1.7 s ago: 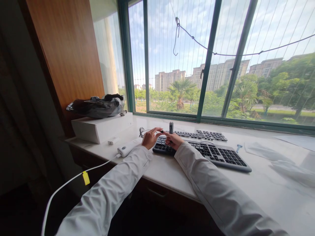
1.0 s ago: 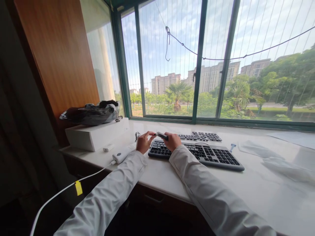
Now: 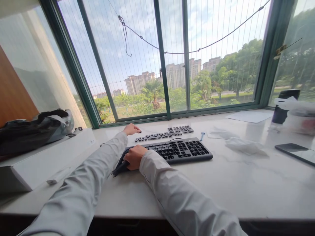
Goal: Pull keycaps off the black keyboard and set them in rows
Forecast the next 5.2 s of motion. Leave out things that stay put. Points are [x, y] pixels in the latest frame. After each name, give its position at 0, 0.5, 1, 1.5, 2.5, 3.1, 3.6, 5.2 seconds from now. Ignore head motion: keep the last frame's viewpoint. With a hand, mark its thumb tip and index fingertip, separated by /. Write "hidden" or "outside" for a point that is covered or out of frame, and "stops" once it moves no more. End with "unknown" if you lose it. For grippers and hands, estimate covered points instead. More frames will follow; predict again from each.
dark grey keycap puller tool: [122, 167] [121, 167] [121, 168] [121, 168] [122, 167] [133, 142] [145, 135] [132, 138]
left hand: [141, 132]/[140, 131] [143, 135]/[143, 135] [145, 136]/[144, 135] [144, 136]/[144, 136] [141, 131]/[140, 131] [123, 150]/[124, 150] [130, 158]/[130, 156] [126, 157]/[129, 156]
right hand: [126, 165]/[129, 162] [127, 166]/[129, 162] [126, 166]/[129, 162] [126, 166]/[128, 162] [126, 165]/[129, 161] [127, 142]/[131, 149] [137, 130]/[141, 139] [125, 136]/[129, 145]

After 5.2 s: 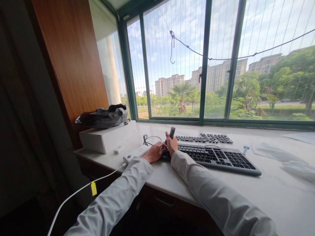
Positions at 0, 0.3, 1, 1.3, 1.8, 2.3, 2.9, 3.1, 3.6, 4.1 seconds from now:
dark grey keycap puller tool: [172, 135] [171, 135] [171, 136] [170, 136] [168, 136] [167, 136] [168, 136] [175, 134] [166, 138] [165, 139]
black keycap: hidden hidden hidden hidden hidden hidden hidden [165, 147] [161, 140] [160, 140]
left hand: [164, 150]/[166, 149] [165, 150]/[166, 149] [166, 151]/[167, 150] [166, 151]/[166, 150] [165, 151]/[166, 150] [165, 150]/[167, 149] [165, 150]/[166, 149] [165, 149]/[166, 147] [161, 141]/[161, 139] [162, 142]/[161, 140]

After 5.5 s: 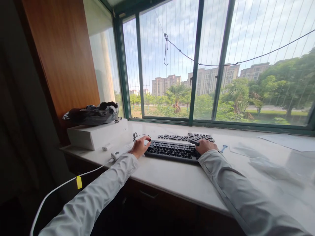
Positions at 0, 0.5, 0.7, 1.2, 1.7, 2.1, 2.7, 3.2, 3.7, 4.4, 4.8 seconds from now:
black keycap: [150, 140] [153, 134] [157, 129] [162, 132] [162, 135] [162, 135] [163, 134] [160, 134] hidden hidden hidden
left hand: [150, 142]/[150, 139] [153, 135]/[153, 134] [158, 129]/[158, 130] [164, 132]/[163, 132] [164, 134]/[163, 134] [164, 134]/[163, 134] [162, 133]/[164, 134] [160, 132]/[161, 133] stops

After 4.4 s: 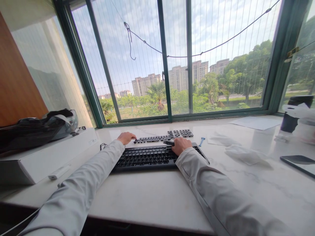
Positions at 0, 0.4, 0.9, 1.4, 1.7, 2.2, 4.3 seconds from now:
dark grey keycap puller tool: [169, 143] [169, 143] [169, 143] [170, 143] [170, 143] [170, 143] [135, 138]
left hand: [136, 138]/[136, 139] [135, 138]/[136, 139] [135, 138]/[136, 139] [136, 138]/[136, 139] [136, 137]/[136, 139] [132, 138]/[133, 139] [120, 156]/[120, 157]
right hand: [173, 146]/[175, 145] [174, 146]/[175, 145] [174, 147]/[175, 144] [174, 147]/[175, 145] [174, 147]/[175, 145] [173, 147]/[175, 145] [128, 136]/[132, 143]

